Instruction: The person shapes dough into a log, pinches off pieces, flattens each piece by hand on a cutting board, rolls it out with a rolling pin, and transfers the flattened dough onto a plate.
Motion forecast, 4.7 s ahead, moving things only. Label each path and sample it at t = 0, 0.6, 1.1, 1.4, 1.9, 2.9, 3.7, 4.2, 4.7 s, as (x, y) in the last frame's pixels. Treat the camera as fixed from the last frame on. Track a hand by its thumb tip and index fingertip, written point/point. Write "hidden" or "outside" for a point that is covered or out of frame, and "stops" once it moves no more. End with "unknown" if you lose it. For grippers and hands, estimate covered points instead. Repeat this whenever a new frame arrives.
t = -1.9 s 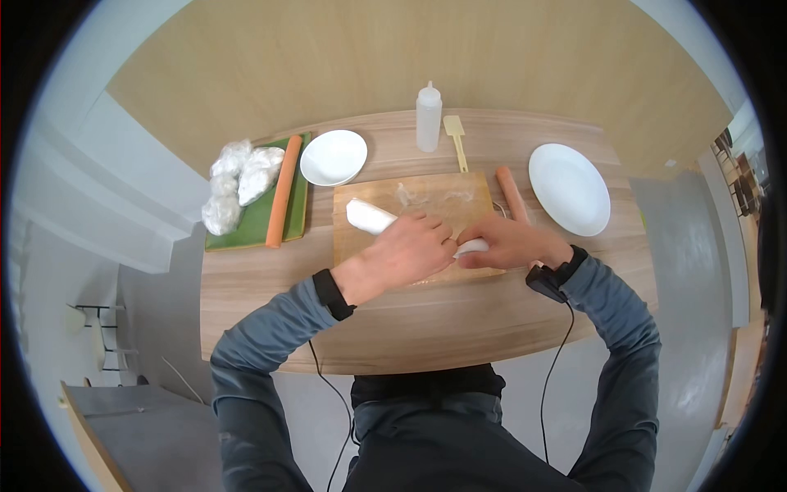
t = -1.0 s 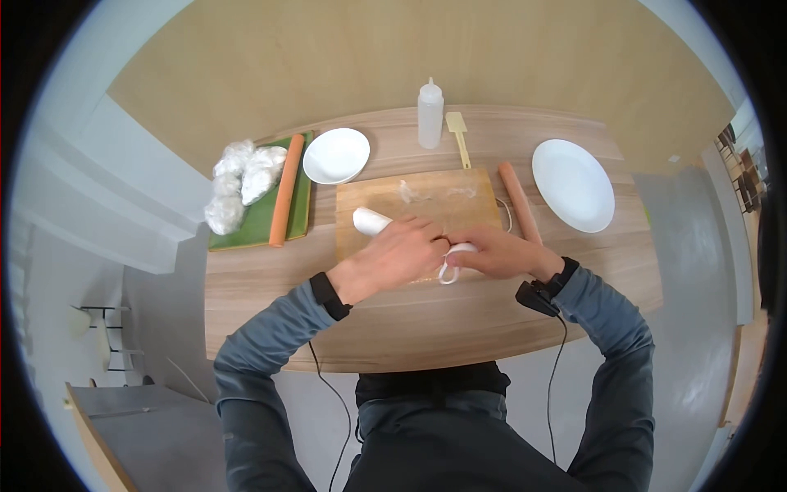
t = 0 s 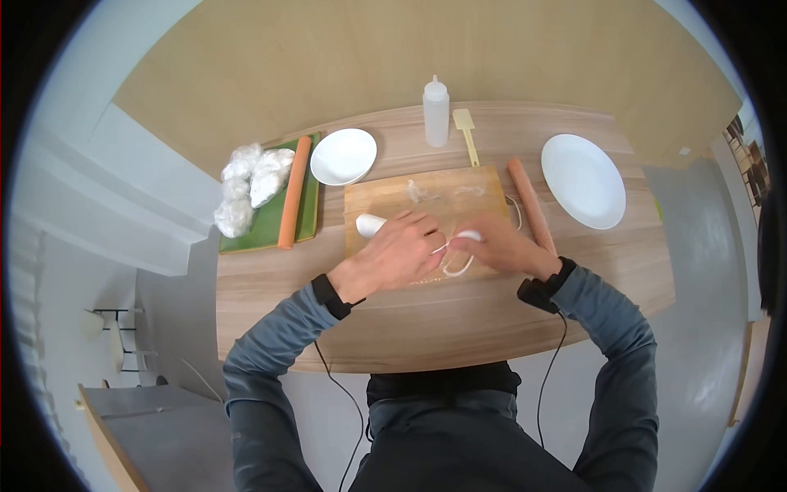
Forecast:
white dough log: (389, 232) (379, 207) (338, 153) (341, 154) (348, 158) stops
small white dough piece: (469, 239) (515, 233) (509, 236) (512, 232) (462, 222) (466, 211) (432, 229) (442, 225) (441, 224)
left hand: (441, 254)/(435, 248) (422, 199)/(409, 204) (383, 125)/(373, 126) (391, 157)/(382, 154) (425, 191)/(454, 198) (398, 192)/(406, 184) (378, 250)/(373, 204) stops
right hand: (461, 235)/(463, 230) (505, 208)/(497, 208) (505, 209)/(517, 170) (512, 202)/(517, 166) (460, 197)/(440, 189) (457, 198)/(449, 196) (440, 237)/(426, 209) (438, 226)/(431, 219) (423, 236)/(428, 221)

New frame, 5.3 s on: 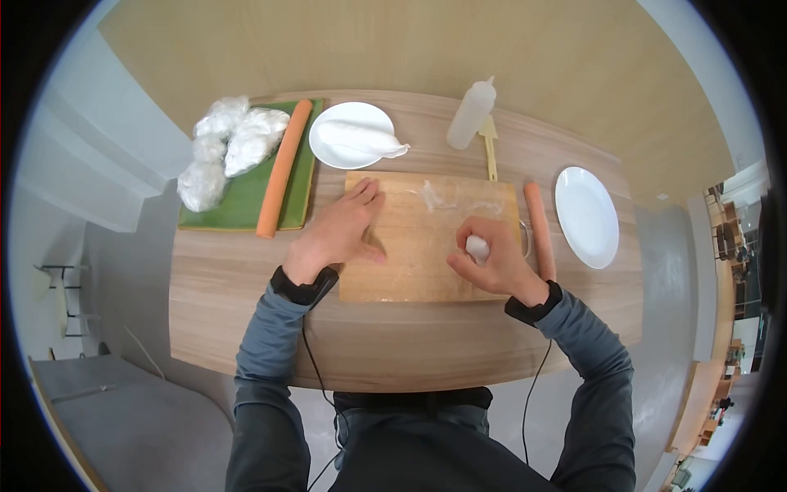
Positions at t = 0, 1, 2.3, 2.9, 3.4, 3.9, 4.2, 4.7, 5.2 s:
small white dough piece: (477, 247) (446, 264) (449, 283) (453, 277) (457, 271) (457, 267) (458, 265) (465, 279) (465, 264)
right hand: (459, 252)/(461, 247) (424, 312)/(442, 236) (449, 309)/(432, 283) (429, 270)/(417, 241) (442, 283)/(443, 230) (438, 271)/(431, 235) (442, 267)/(438, 224) (438, 307)/(441, 236) (432, 320)/(430, 242)

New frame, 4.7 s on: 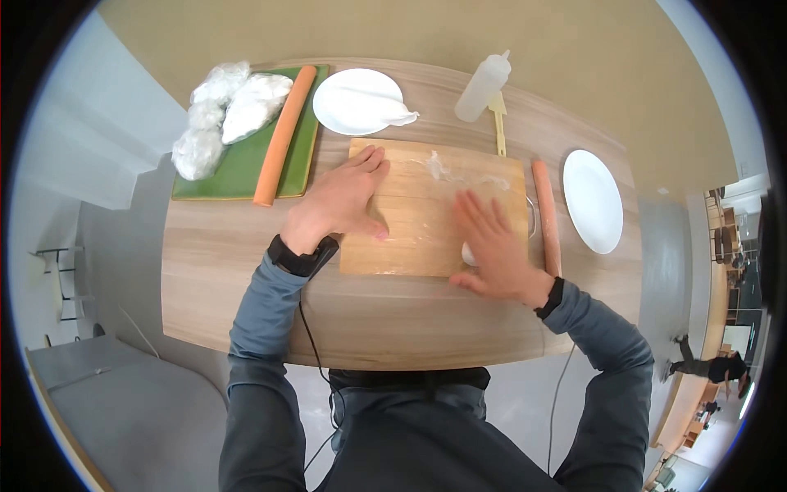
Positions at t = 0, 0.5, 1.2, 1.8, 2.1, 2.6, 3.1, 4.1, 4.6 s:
small white dough piece: (475, 253) (474, 239) (474, 219) (475, 239) (475, 250) (445, 244) (465, 223) (464, 231) (468, 233)
right hand: (445, 282)/(451, 208) (440, 295)/(441, 214) (444, 231)/(463, 171) (445, 231)/(464, 169) (456, 277)/(458, 208) (444, 281)/(440, 222) (462, 227)/(461, 211) (441, 244)/(440, 186) (446, 259)/(441, 193)

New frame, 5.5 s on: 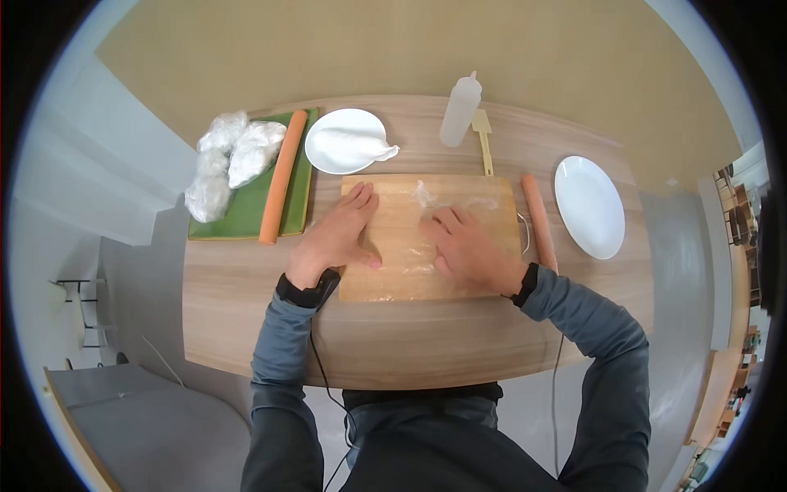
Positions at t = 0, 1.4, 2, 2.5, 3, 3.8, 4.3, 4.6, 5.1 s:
right hand: (442, 252)/(428, 230) (413, 275)/(400, 206) (450, 249)/(443, 227) (419, 264)/(410, 202) (428, 226)/(426, 179) (436, 238)/(437, 238) (432, 256)/(432, 230) (433, 279)/(425, 226) (417, 243)/(418, 187)

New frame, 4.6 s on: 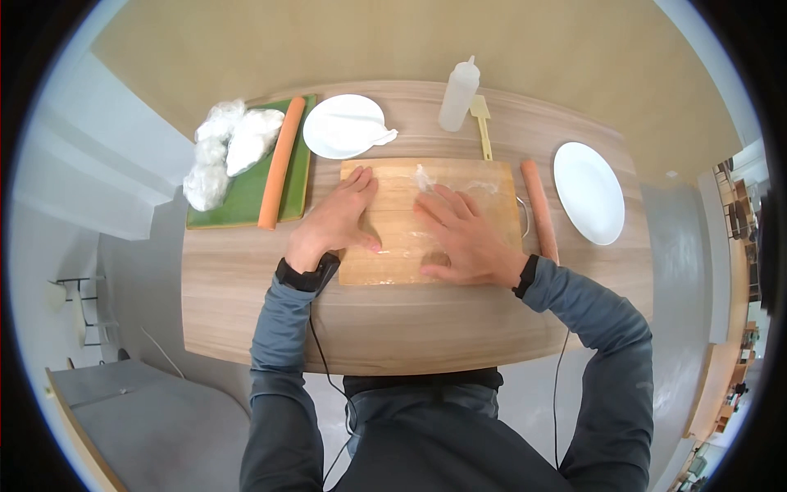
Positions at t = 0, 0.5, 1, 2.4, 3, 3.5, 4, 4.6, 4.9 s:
plastic-wrapped rolling pin: (544, 219) (544, 219) (544, 219) (544, 219) (544, 219) (544, 219) (528, 195) (436, 238) (431, 221)
left hand: (373, 248)/(374, 180) (373, 248)/(375, 180) (373, 247)/(376, 180) (374, 248)/(376, 180) (374, 250)/(374, 179) (428, 264)/(428, 195) (432, 275)/(431, 191) (416, 269)/(401, 204) (412, 247)/(397, 180)
right hand: (433, 262)/(424, 208) (416, 225)/(417, 170) (419, 256)/(410, 199) (401, 250)/(389, 197) (418, 211)/(424, 158) (549, 266)/(563, 237) (557, 250)/(559, 228) (483, 249)/(474, 210) (482, 230)/(468, 184)

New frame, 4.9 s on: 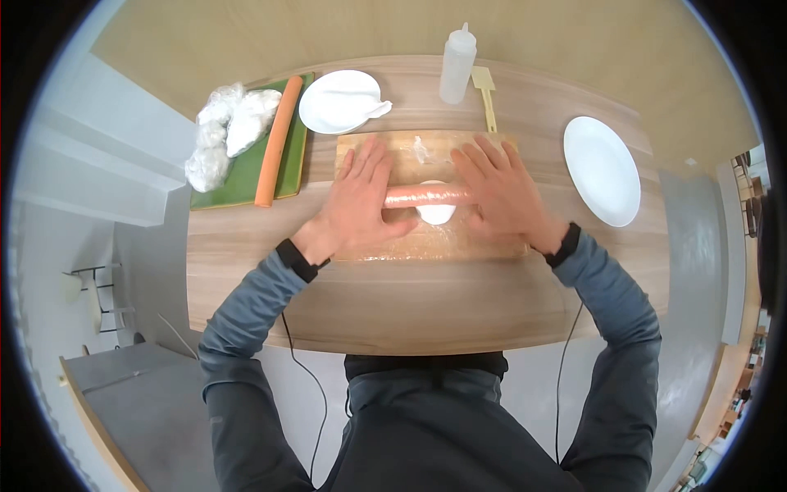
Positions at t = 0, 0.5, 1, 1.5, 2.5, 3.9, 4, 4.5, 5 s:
plastic-wrapped rolling pin: (428, 196) (427, 214) (429, 210) (432, 187) (431, 183) (435, 210) (435, 215) (434, 196) (436, 226)
left hand: (408, 223)/(391, 153) (411, 262)/(392, 178) (417, 248)/(395, 172) (391, 206)/(392, 180) (391, 203)/(397, 143) (399, 232)/(400, 167) (396, 242)/(402, 176) (399, 207)/(397, 151) (393, 253)/(408, 193)
right hand: (483, 205)/(466, 155) (479, 241)/(465, 180) (471, 223)/(466, 176) (484, 201)/(476, 179) (475, 204)/(462, 161) (476, 232)/(470, 186) (477, 243)/(472, 193) (471, 205)/(467, 152) (471, 273)/(474, 204)

